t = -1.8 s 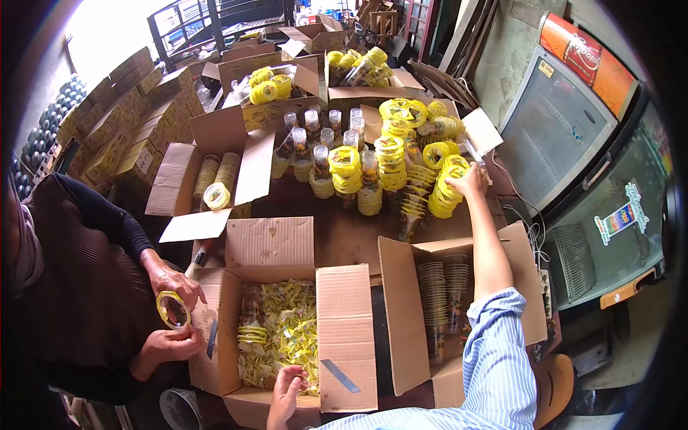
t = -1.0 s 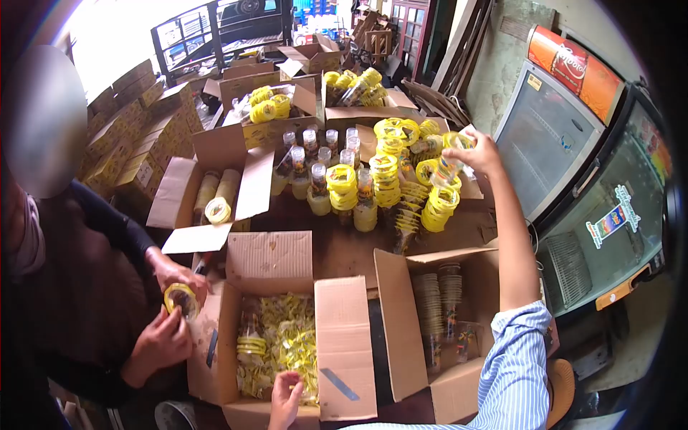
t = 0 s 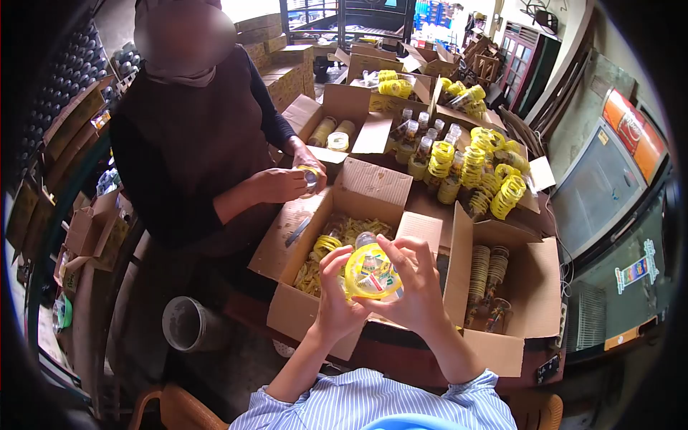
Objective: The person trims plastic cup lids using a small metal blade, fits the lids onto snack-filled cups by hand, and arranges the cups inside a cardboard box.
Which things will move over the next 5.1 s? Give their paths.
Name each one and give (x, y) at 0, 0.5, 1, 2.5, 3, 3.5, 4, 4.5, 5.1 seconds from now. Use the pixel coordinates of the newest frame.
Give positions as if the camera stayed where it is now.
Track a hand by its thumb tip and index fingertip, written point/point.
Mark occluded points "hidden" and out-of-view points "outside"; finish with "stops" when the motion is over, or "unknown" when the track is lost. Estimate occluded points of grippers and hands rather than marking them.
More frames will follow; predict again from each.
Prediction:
clear plastic cup with yellow rim: (372, 270) (335, 303) (324, 309) (261, 339) (158, 342) (106, 315) (123, 310) (145, 316) (319, 278)
left hand: (386, 294)/(349, 257) (357, 314)/(330, 283) (347, 321)/(321, 287) (284, 339)/(254, 325) (159, 334)/(152, 337) (110, 310)/(110, 312) (125, 306)/(120, 310) (142, 308)/(146, 313) (329, 295)/(306, 264)
right hand: (359, 302)/(380, 239) (327, 330)/(339, 280) (328, 296)/(319, 285) (349, 286)/(351, 270) (329, 317)/(330, 304) (316, 310)/(314, 297) (316, 308)/(317, 297) (341, 311)/(343, 294) (343, 298)/(345, 286)

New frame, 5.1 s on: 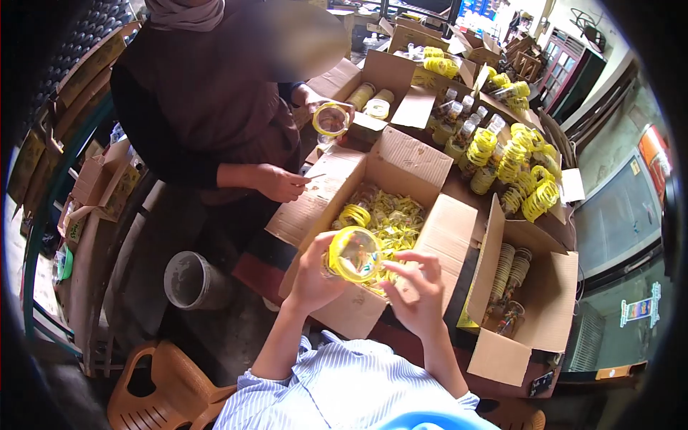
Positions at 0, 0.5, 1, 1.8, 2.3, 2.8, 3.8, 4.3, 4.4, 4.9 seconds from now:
clear plastic cup with yellow rim: (354, 254) (376, 253) (379, 247) (364, 241) (352, 243) (372, 256) (381, 255) stops
left hand: (361, 274)/(342, 236) (382, 268)/(373, 228) (393, 268)/(386, 233) (374, 263)/(372, 224) (363, 263)/(356, 220) (379, 274)/(372, 233) (393, 261)/(381, 238) (395, 260)/(379, 238) (395, 257)/(377, 237) (385, 256)/(374, 236)
right hand: (382, 281)/(387, 269) (363, 276)/(370, 271) (373, 257)/(378, 255) (368, 266)/(365, 256) (394, 259)/(395, 239) (380, 250)/(387, 242) (396, 232)/(397, 243) (407, 231)/(402, 250) (404, 227)/(398, 245) (390, 246)/(399, 253)

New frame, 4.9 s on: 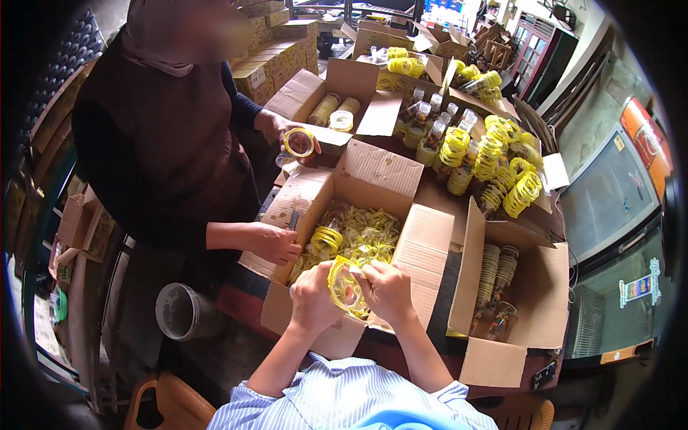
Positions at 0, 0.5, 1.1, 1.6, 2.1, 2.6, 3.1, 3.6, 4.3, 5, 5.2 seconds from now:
clear plastic cup with yellow rim: (346, 284) (333, 281) (338, 269) (307, 254) (328, 268) (334, 281) (335, 284) (343, 275) (334, 282) (333, 274) (332, 274)
left hand: (351, 286)/(336, 268) (345, 304)/(345, 272) (352, 271)/(337, 248) (326, 263)/(311, 240) (339, 279)/(330, 252) (344, 303)/(349, 275) (347, 303)/(359, 271) (347, 287)/(342, 260) (351, 297)/(342, 269) (347, 292)/(327, 250) (355, 286)/(318, 261)
right hand: (355, 275)/(367, 281) (352, 285)/(357, 293) (342, 283)/(347, 292) (364, 290)/(362, 282) (356, 282)/(358, 274) (341, 305)/(343, 299) (339, 292)/(345, 289) (348, 281)/(366, 268) (351, 268)/(355, 281) (354, 272)/(357, 287) (347, 275)/(354, 291)

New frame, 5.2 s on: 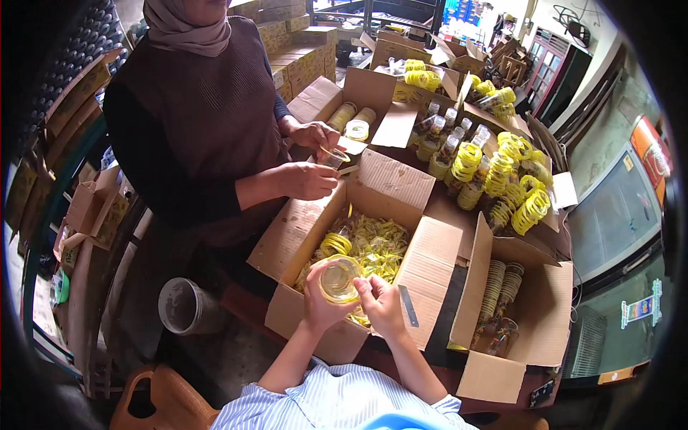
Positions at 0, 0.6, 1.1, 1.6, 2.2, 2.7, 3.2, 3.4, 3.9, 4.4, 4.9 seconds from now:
clear plastic cup with yellow rim: (341, 279) (341, 287) (339, 290) (348, 280) (346, 293) (349, 294) (348, 300) (347, 301) (352, 302) (352, 290) (331, 290)
left hand: (362, 293)/(328, 266) (353, 288)/(343, 269) (351, 307)/(341, 272) (354, 288)/(331, 257) (357, 293)/(341, 284) (361, 296)/(343, 283) (363, 307)/(349, 285) (362, 311)/(349, 288) (360, 296)/(352, 290) (361, 290)/(345, 269) (351, 302)/(322, 273)
right hand: (355, 281)/(360, 297) (351, 294)/(351, 300) (346, 304)/(352, 318) (348, 291)/(349, 305) (343, 302)/(342, 317) (344, 306)/(345, 321) (346, 315)/(352, 302) (350, 320)/(356, 308) (355, 323)/(362, 319) (361, 292)/(369, 290) (362, 298)/(380, 296)

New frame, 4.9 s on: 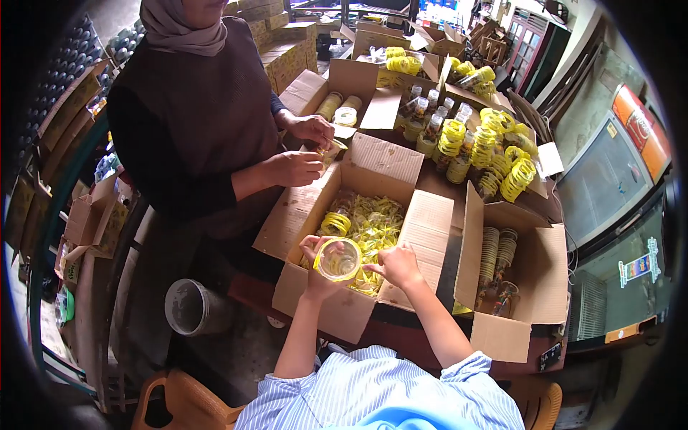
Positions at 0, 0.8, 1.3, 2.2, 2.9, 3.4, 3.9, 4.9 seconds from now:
clear plastic cup with yellow rim: (338, 259) (373, 280) (374, 284) (373, 288) (373, 289) (374, 290) (377, 291) (383, 289)
small flat metal blade: hidden (426, 289) (431, 286) (411, 284) (404, 287) (399, 291) (402, 290) (403, 283)
left hand: (357, 269)/(328, 242) (373, 304)/(377, 266) (376, 315)/(378, 262) (372, 316)/(382, 275) (372, 318)/(384, 283) (371, 313)/(388, 283) (371, 310)/(394, 285) (374, 300)/(402, 286)
right hand: (367, 267)/(383, 264) (429, 296)/(436, 287) (439, 301)/(441, 289) (427, 291)/(420, 289) (425, 295)/(413, 291) (420, 297)/(409, 292) (419, 297)/(407, 294) (418, 291)/(408, 286)

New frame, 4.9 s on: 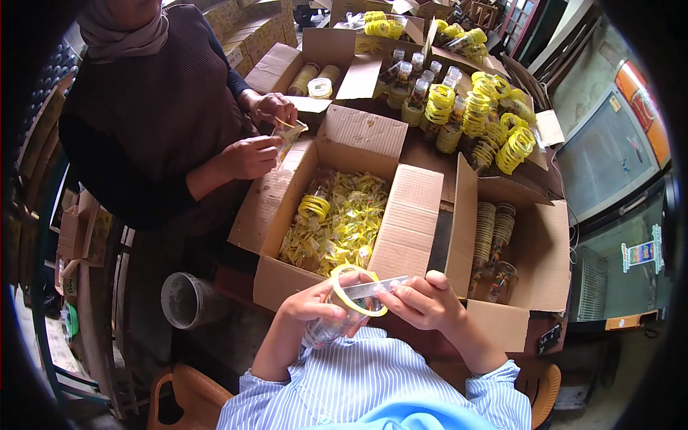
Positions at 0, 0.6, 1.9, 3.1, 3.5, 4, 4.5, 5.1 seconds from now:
clear plastic cup with yellow rim: (349, 299) (341, 294) (343, 295) (339, 279) (328, 266) (317, 273) (325, 275) (328, 280)
small flat metal blade: (376, 287) (376, 281) (392, 264) hidden hidden hidden hidden hidden
left hand: (336, 317)/(374, 291) (322, 305)/(366, 288) (338, 328)/(351, 275) (340, 303)/(338, 255) (328, 293)/(315, 234) (333, 306)/(326, 252) (345, 288)/(333, 255) (344, 294)/(335, 262)
right hand: (393, 297)/(381, 293) (397, 289)/(385, 285) (380, 278)/(385, 270) (356, 257)/(361, 254) (356, 237)/(358, 235) (334, 249)/(333, 239) (337, 253)/(344, 248) (340, 255)/(342, 247)

